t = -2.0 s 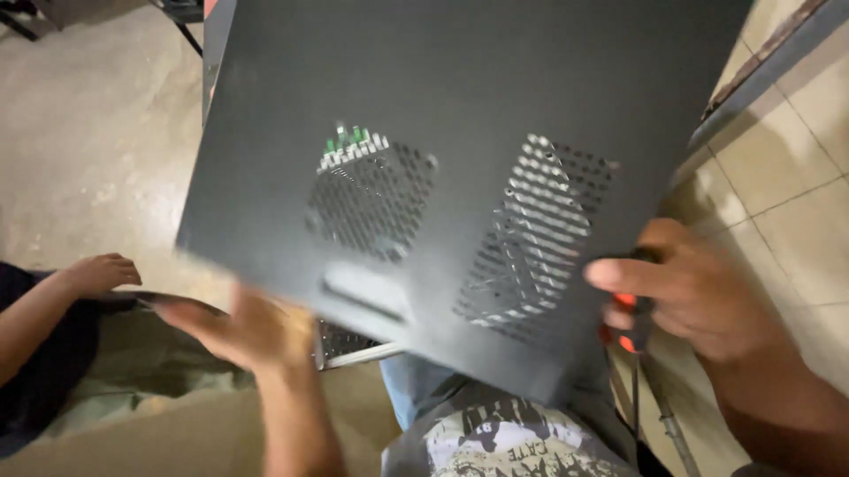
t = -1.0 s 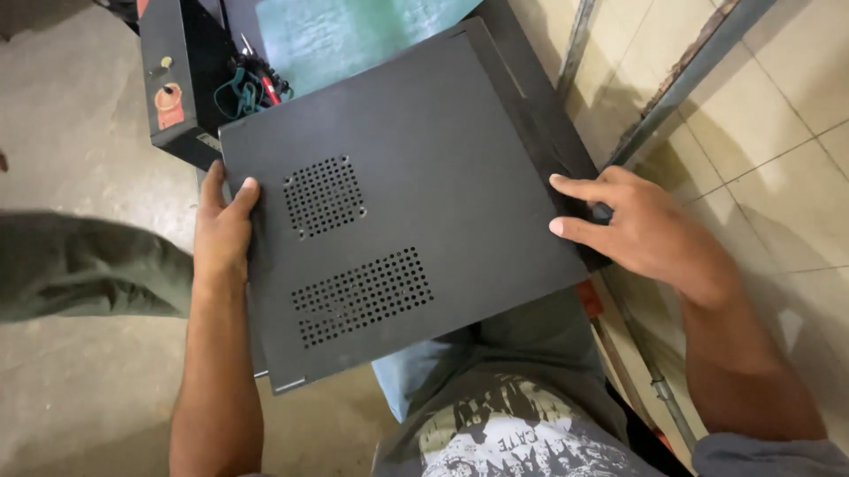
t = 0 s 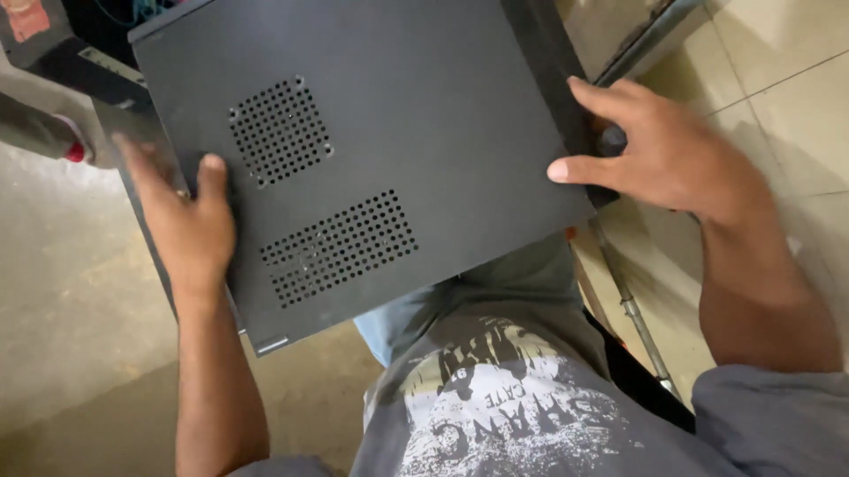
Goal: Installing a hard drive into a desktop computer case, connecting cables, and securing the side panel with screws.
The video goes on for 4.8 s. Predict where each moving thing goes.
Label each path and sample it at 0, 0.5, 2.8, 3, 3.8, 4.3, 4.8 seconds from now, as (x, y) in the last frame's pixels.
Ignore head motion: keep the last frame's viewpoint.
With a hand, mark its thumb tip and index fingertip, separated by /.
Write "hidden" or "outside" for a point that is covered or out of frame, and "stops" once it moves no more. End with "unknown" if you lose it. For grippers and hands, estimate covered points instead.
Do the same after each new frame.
black vented side panel: (358, 139) (351, 158) (231, 188) (336, 131) (189, 170) (331, 125) (352, 122)
red and black screwdriver: (613, 139) (623, 191) hidden hidden hidden hidden hidden
left hand: (208, 160)/(121, 138) (483, 279)/(447, 207) (129, 102)/(143, 88) (132, 101)/(143, 86) (155, 101)/(156, 84) (142, 96)/(148, 103) (146, 97)/(151, 102)
right hand: (557, 170)/(576, 81) (578, 246)/(579, 99) unknown

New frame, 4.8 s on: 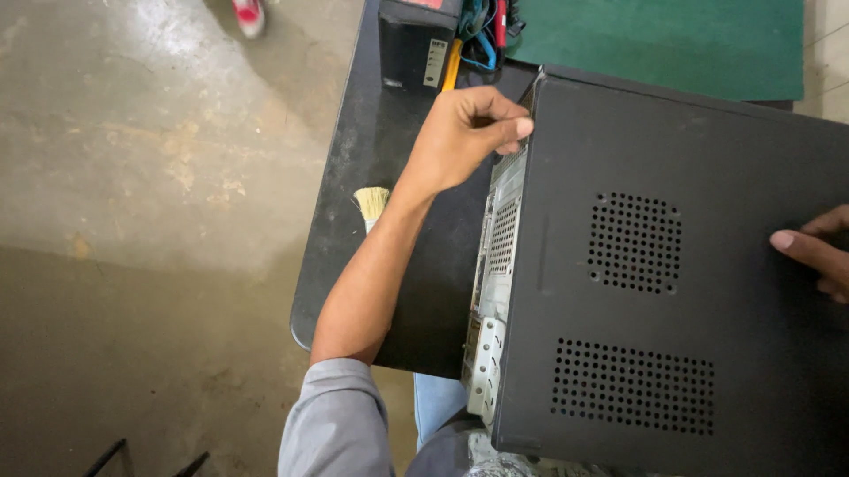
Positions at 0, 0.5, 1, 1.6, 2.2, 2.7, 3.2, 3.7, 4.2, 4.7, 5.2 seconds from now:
black vented side panel: (696, 276) (697, 271) (702, 273) (707, 277) (677, 257) (677, 257) (677, 257) (677, 257) (691, 254) (694, 251) (692, 263)
red and black screwdriver: hidden hidden (702, 147) (701, 151) outside outside (529, 67) (510, 111) stops
small metal screw: hidden hidden hidden hidden hidden hidden (351, 109) (420, 126) (508, 111) (512, 113) hidden
left hand: (530, 124)/(524, 128) (526, 123)/(530, 117) (538, 119)/(539, 118) (526, 127)/(538, 121) outside outside (354, 118)/(355, 109) (421, 131)/(424, 121) (501, 115)/(509, 102) (507, 118)/(517, 105) (509, 123)/(524, 110)
right hand: (770, 233)/(805, 237) (619, 146)/(659, 69) (563, 102)/(593, 79) (562, 103)/(593, 76) outside outside outside (538, 5)/(549, 24) (538, 86)/(539, 66) (544, 83)/(550, 68) (541, 86)/(548, 73)

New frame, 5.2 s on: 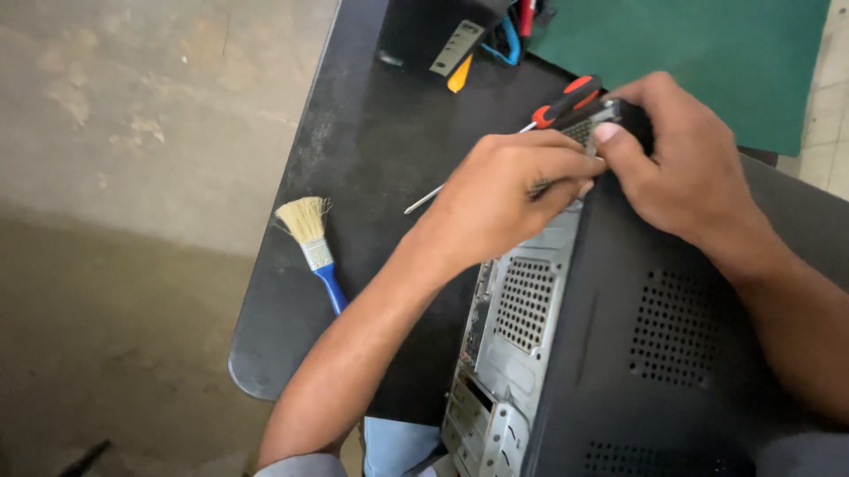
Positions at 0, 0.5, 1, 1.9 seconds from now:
left hand: (577, 181)/(604, 171) (588, 175)/(590, 127) (584, 184)/(585, 166) (585, 168)/(574, 170)
right hand: (609, 130)/(615, 111) (597, 136)/(607, 114) (590, 135)/(606, 107) (591, 130)/(603, 115)

